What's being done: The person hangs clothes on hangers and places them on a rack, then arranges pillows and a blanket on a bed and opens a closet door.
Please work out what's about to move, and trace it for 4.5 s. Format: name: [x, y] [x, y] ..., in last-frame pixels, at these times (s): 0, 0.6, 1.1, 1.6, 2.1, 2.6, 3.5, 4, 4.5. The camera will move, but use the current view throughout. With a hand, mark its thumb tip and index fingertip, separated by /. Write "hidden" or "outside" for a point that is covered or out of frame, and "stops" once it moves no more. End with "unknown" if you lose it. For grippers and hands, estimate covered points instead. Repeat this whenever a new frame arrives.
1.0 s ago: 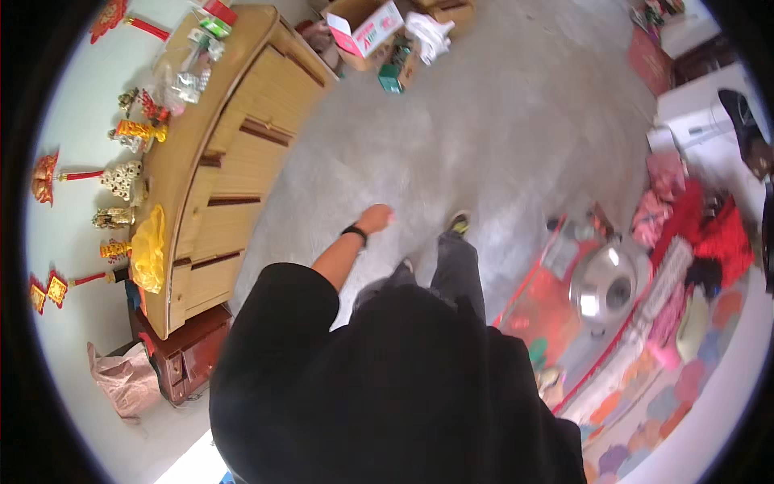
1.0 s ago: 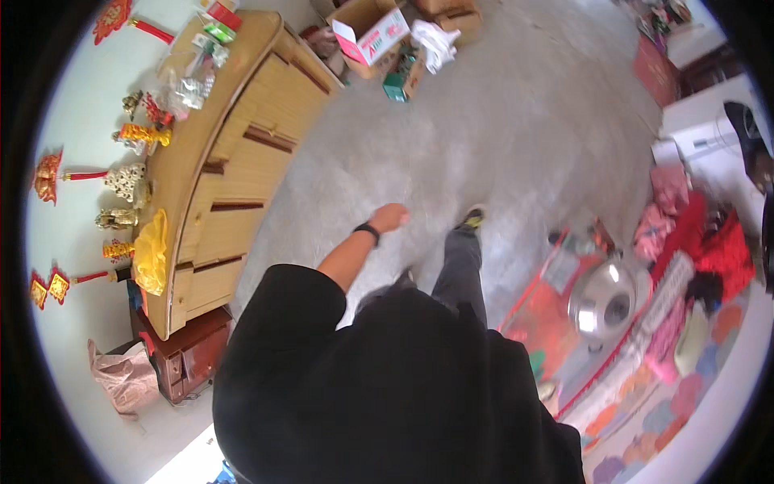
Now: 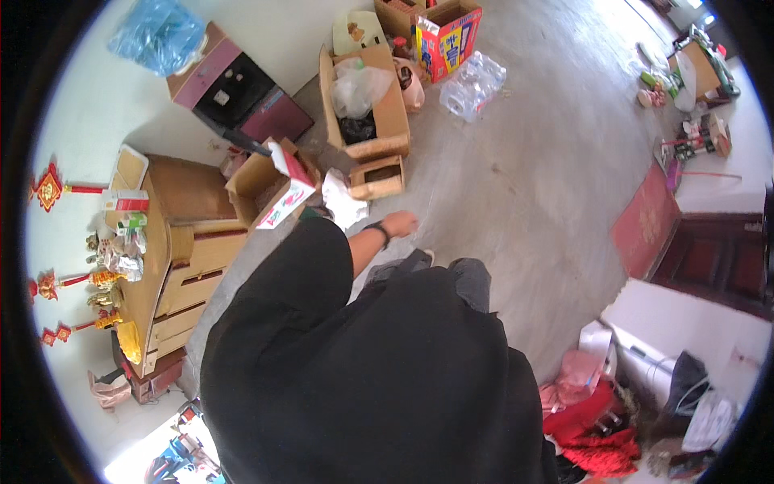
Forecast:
left hand: [415, 228]/[412, 229] [482, 111]/[480, 114] [504, 42]/[502, 47] outside outside outside outside outside outside
right hand: [517, 368]/[511, 372] [612, 168]/[607, 174] [596, 49]/[595, 54] outside outside outside outside outside outside

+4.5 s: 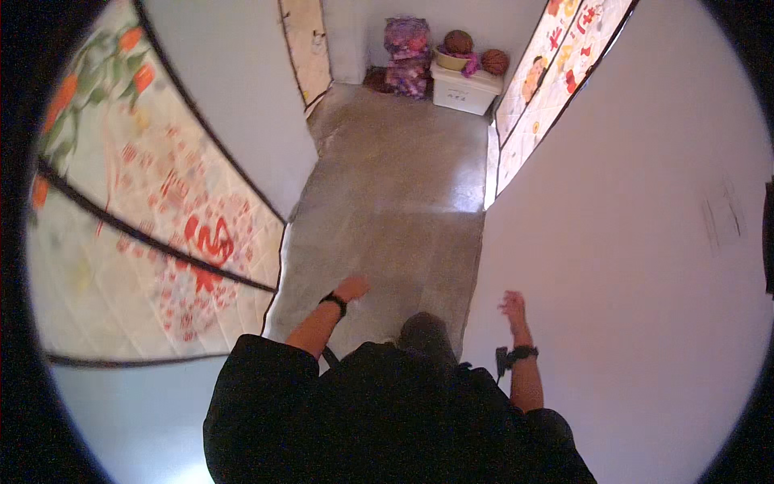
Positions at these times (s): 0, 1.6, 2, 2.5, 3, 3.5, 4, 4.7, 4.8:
quilted cartoon door curtain: [548, 85] [573, 72] [569, 65] [521, 29] [514, 7] [487, 14] [597, 76] stops
left hand: [367, 286]/[365, 284] [591, 85]/[589, 86] [578, 65]/[578, 69] outside/[491, 1] [521, 28]/[527, 12] [474, 82]/[463, 76] [596, 137]/[593, 139] [610, 133]/[607, 135] [613, 130]/[610, 132]
right hand: [509, 292]/[505, 290] [555, 94]/[575, 100] [557, 101]/[569, 102] [487, 39]/[497, 30] [501, 27]/[493, 12] [583, 178]/[583, 182] [603, 209]/[599, 211] [638, 178]/[637, 180] [638, 163]/[637, 164]

